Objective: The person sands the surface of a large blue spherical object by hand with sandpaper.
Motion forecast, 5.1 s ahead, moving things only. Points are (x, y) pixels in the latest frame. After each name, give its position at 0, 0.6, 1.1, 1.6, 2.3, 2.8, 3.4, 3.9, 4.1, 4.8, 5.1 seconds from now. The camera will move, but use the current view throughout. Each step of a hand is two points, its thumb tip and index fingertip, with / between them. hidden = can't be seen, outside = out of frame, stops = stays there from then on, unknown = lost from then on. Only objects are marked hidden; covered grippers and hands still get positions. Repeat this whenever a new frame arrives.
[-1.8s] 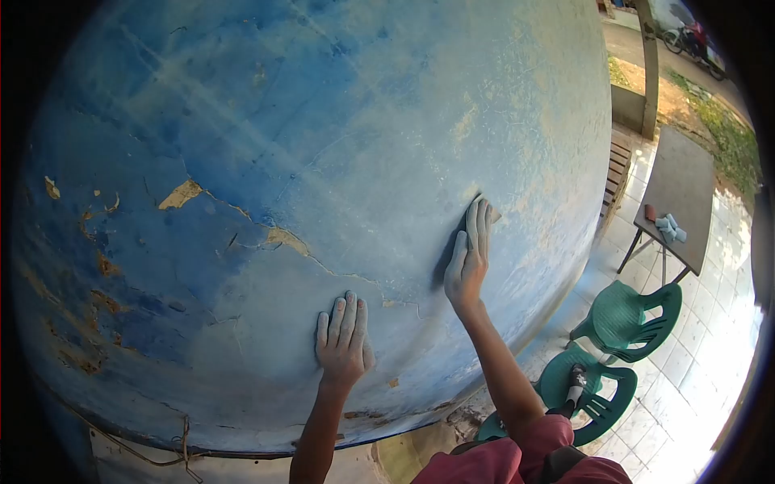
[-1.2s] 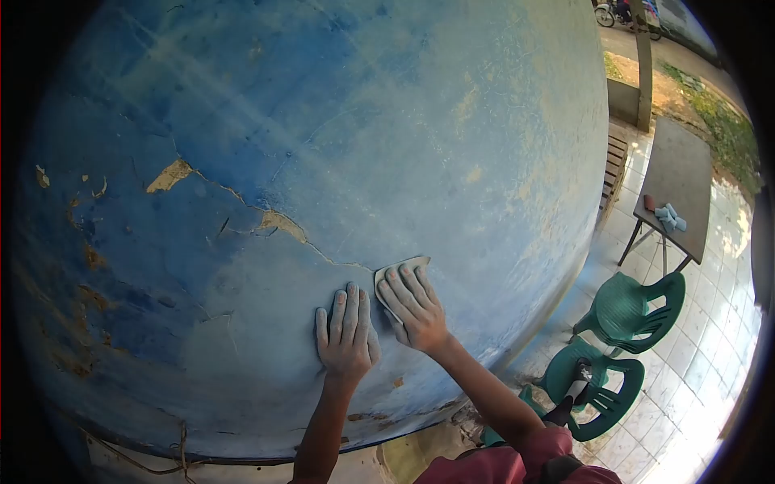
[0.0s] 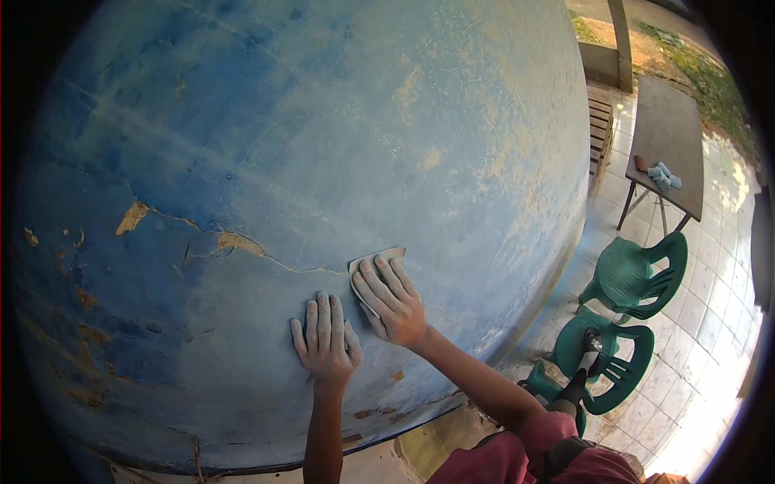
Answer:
folded gray sandpaper sheet: (375, 267) (420, 186) (419, 269) (431, 225) (484, 229) (495, 196) (467, 275) (497, 248) (458, 289) (467, 246) (509, 220)
left hand: (343, 325)/(331, 300) (343, 326)/(332, 301) (340, 328)/(329, 302) (344, 327)/(334, 301) (350, 326)/(339, 300) (357, 323)/(341, 296) (393, 277)/(386, 248) (395, 279)/(387, 250) stops
right hand: (372, 302)/(357, 276) (401, 217)/(405, 179) (406, 295)/(406, 267) (407, 253)/(417, 221) (463, 241)/(477, 219) (477, 209)/(491, 186) (456, 282)/(467, 260) (483, 253)/(498, 240) (448, 297)/(459, 275) (458, 272)/(470, 249) (498, 232)/(511, 219)

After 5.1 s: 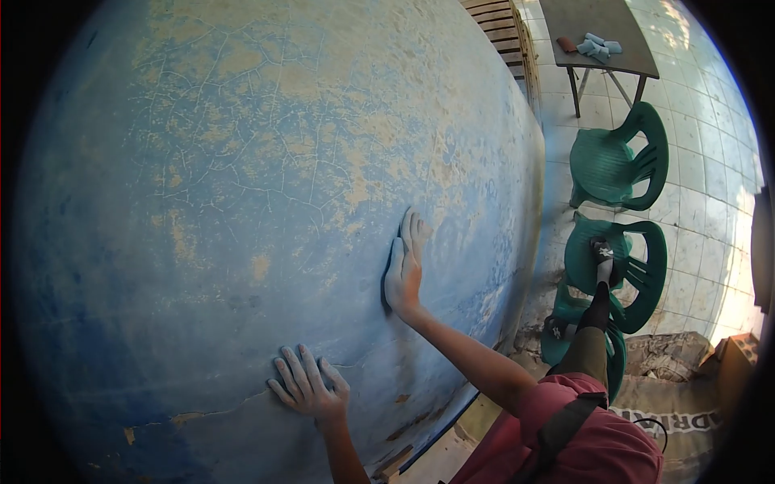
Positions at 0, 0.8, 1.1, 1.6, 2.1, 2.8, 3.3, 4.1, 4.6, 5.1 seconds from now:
folded gray sandpaper sheet: (414, 226) (394, 199) (437, 190) (391, 193) (409, 318) (404, 285) (426, 310) (441, 294) (467, 285) (478, 281)
left hand: (318, 365)/(299, 347) (329, 356)/(309, 338) (330, 355)/(309, 338) (329, 353)/(308, 337) (361, 347)/(347, 326) (373, 350)/(358, 331) (380, 346)/(365, 327) (400, 332)/(385, 316) (407, 327)/(396, 310) (414, 320)/(403, 302)
right hand: (407, 249)/(418, 223) (381, 227)/(381, 195) (424, 207)/(435, 187) (380, 218)/(379, 185) (407, 333)/(407, 308) (399, 307)/(406, 279) (414, 330)/(412, 308) (431, 311)/(437, 288) (457, 296)/(461, 277) (461, 279)/(467, 263)

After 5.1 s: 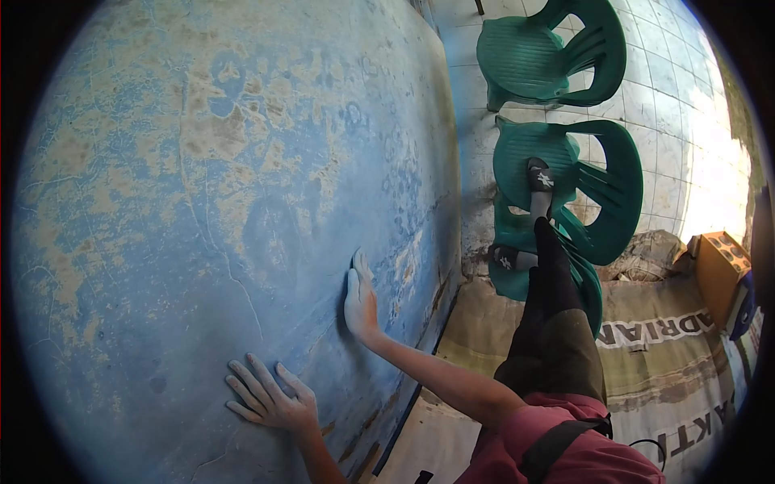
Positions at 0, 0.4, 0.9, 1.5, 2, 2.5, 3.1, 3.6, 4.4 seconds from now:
folded gray sandpaper sheet: (361, 265) (355, 278) (364, 240) (343, 155) (331, 133) (341, 129) (369, 130) (346, 86) (353, 98)
left hand: (273, 370)/(245, 355) (276, 370)/(249, 356) (280, 353)/(249, 338) (288, 323)/(260, 304) (299, 306)/(274, 284) (300, 298)/(278, 276) (306, 290)/(285, 267) stops
right hand: (332, 272)/(338, 244) (342, 293)/(348, 267) (350, 251)/(358, 229) (330, 168)/(341, 146) (324, 156)/(335, 135) (334, 143)/(341, 123) (363, 124)/(368, 120) (346, 95)/(353, 88) (342, 106)/(348, 94)

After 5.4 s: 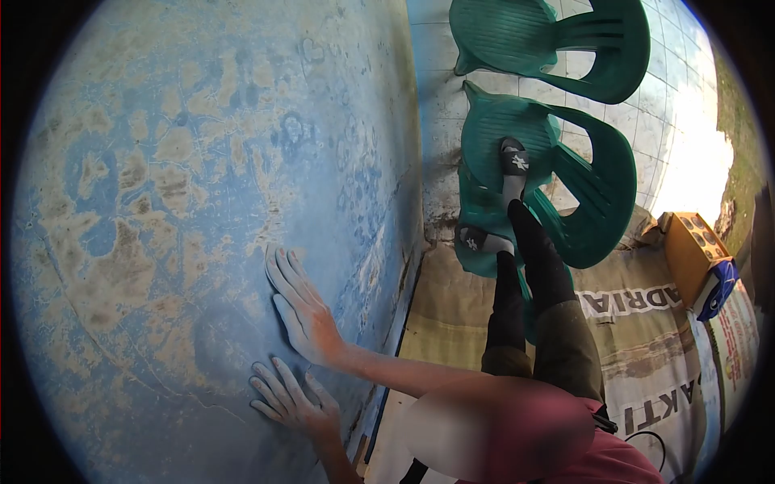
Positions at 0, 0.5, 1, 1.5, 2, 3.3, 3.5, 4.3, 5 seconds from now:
folded gray sandpaper sheet: (285, 264) (359, 319) (370, 338) (365, 313) (319, 313) (343, 307) (310, 337) (347, 307) (342, 308)
left hand: (302, 377)/(272, 361) (344, 393)/(320, 378) (345, 342)/(353, 340) (347, 347)/(356, 339) (367, 351)/(352, 341) (301, 395)/(282, 383) (302, 392)/(284, 384) (305, 395)/(285, 386) (302, 404)/(280, 400)
right hand: (288, 293)/(287, 256) (373, 305)/(353, 301) (379, 334)/(370, 326) (366, 312)/(363, 300) (307, 326)/(307, 299) (333, 322)/(334, 296) (315, 356)/(308, 330) (342, 320)/(346, 296) (335, 321)/(334, 295)

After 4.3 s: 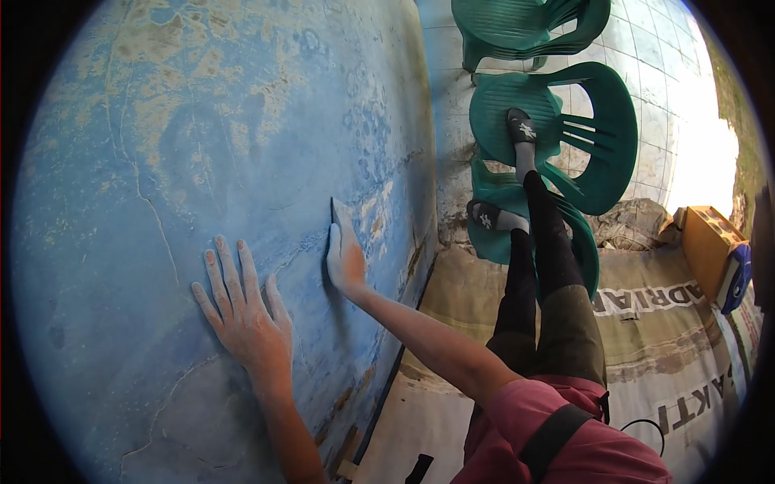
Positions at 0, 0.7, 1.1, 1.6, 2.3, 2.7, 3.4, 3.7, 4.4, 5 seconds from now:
folded gray sandpaper sheet: (340, 215) (335, 209) (344, 219) (225, 199) (284, 241) (312, 209) (329, 132) (303, 115) (325, 90) (294, 33)
left hand: (264, 276)/(240, 240) (256, 284)/(227, 249) (235, 296)/(202, 261) (231, 293)/(195, 259) (244, 269)/(216, 232) (248, 246)/(221, 208) (259, 216)/(235, 175) unknown
right hand: (333, 227)/(341, 205) (324, 222)/(328, 197) (333, 223)/(340, 206) (243, 235)/(227, 195) (301, 257)/(298, 226) (315, 226)/(319, 199) (316, 142)/(325, 122) (300, 125)/(306, 111) (321, 99)/(328, 91) (292, 44)/(300, 30)

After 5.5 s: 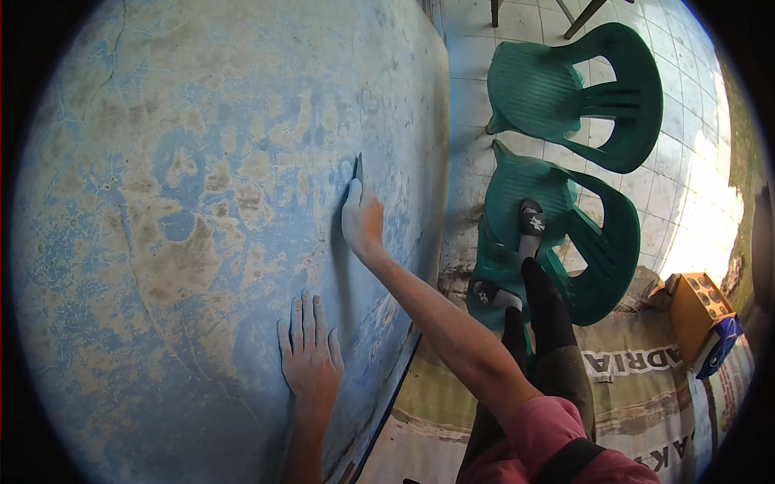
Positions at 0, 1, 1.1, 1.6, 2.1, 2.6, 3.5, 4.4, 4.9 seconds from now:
folded gray sandpaper sheet: (360, 173) (354, 316) (356, 324) (229, 399) (61, 338) hidden hidden hidden hidden
left hand: (332, 334)/(318, 301) (332, 254)/(335, 214) (325, 267)/(327, 224) (203, 441)/(161, 439) unknown
right hand: (350, 180)/(351, 170) (350, 332)/(357, 312) (349, 339)/(358, 316) (253, 418)/(230, 396) (82, 378)/(49, 325) unknown

